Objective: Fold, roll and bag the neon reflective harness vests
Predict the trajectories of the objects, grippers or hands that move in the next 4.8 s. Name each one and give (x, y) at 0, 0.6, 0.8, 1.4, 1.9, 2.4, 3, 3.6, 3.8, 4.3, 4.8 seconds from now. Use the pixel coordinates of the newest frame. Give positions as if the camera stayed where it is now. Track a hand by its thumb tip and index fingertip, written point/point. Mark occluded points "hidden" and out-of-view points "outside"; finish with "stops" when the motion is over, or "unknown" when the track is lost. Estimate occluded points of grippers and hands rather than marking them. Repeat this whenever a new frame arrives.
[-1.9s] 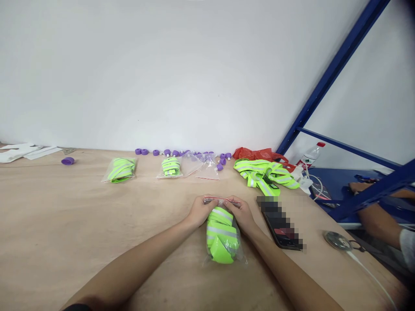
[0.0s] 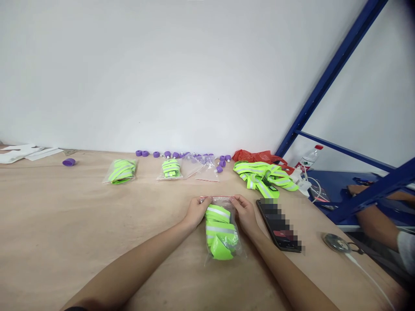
left hand: (215, 196)/(214, 205) (217, 198)/(218, 204) (214, 196)/(213, 201) (215, 196)/(211, 202) (216, 198)/(215, 202) (218, 199)/(215, 202) (218, 199)/(218, 202) (220, 202)/(218, 202) (221, 202)/(219, 203) (217, 198)/(213, 205) (216, 196)/(214, 203)

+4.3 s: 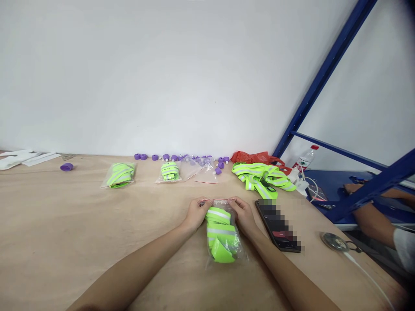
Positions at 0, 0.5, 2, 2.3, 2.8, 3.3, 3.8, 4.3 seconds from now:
clear zip bag with rolled neon vest: (222, 234) (222, 233) (222, 237) (222, 239) (222, 241) (221, 243) (221, 246) (218, 227)
left hand: (216, 199)/(212, 207) (215, 198)/(213, 205) (221, 203)/(219, 205) (221, 205)/(219, 207) (223, 207)/(220, 208) (224, 208)/(219, 209) (222, 207)/(218, 211) (194, 180)/(192, 182)
right hand: (228, 200)/(228, 205) (228, 200)/(230, 206) (224, 203)/(223, 207) (223, 204)/(222, 208) (221, 207)/(220, 209) (220, 208)/(221, 211) (219, 210)/(220, 214) (227, 201)/(227, 205)

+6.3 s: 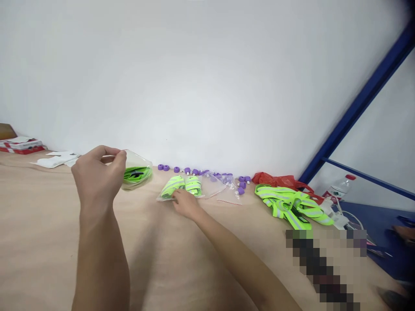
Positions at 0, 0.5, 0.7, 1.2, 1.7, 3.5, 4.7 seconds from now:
clear zip bag with rolled neon vest: (135, 174) (174, 195) (211, 215) (241, 239) (242, 264) (221, 262) (210, 240)
left hand: (124, 155)/(123, 156) (174, 170)/(171, 174) (211, 191)/(210, 197) (245, 206)/(245, 215) (250, 224)/(250, 231) unknown
right hand: (174, 200)/(170, 199) (193, 217)/(198, 189) (213, 245)/(216, 204) (248, 234)/(239, 229) (253, 227)/(251, 224) (247, 242)/(246, 247) (238, 244)/(240, 252)

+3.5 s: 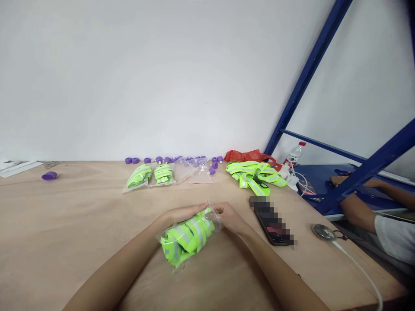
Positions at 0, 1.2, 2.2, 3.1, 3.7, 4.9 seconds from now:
clear zip bag with rolled neon vest: (187, 238) (179, 221) (178, 215) (188, 211) (189, 231) (203, 225)
right hand: (205, 216)/(207, 220) (202, 218)/(204, 225) (202, 211)/(201, 218) (206, 206)/(207, 215) (204, 212)/(206, 214) (214, 199)/(213, 199)

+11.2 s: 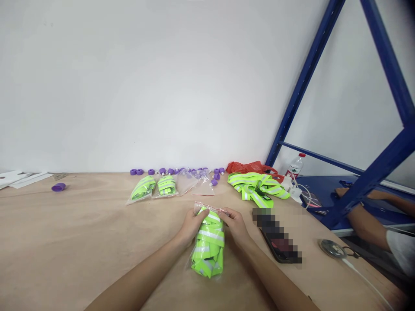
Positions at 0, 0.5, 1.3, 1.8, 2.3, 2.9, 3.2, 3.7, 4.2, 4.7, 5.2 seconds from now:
clear zip bag with rolled neon vest: (209, 243) (208, 243) (208, 248) (208, 248) (208, 249) (208, 249) (209, 248) (210, 246) (209, 247) (208, 247) (151, 186)
left hand: (213, 209)/(210, 214) (211, 206)/(210, 214) (213, 209)/(209, 211) (213, 210)/(211, 214) (214, 213)/(211, 215) (215, 213)/(212, 215) (216, 214)/(215, 216) (216, 222)/(217, 220) (216, 224)/(216, 221) (217, 223)/(217, 221) (154, 180)/(154, 176)

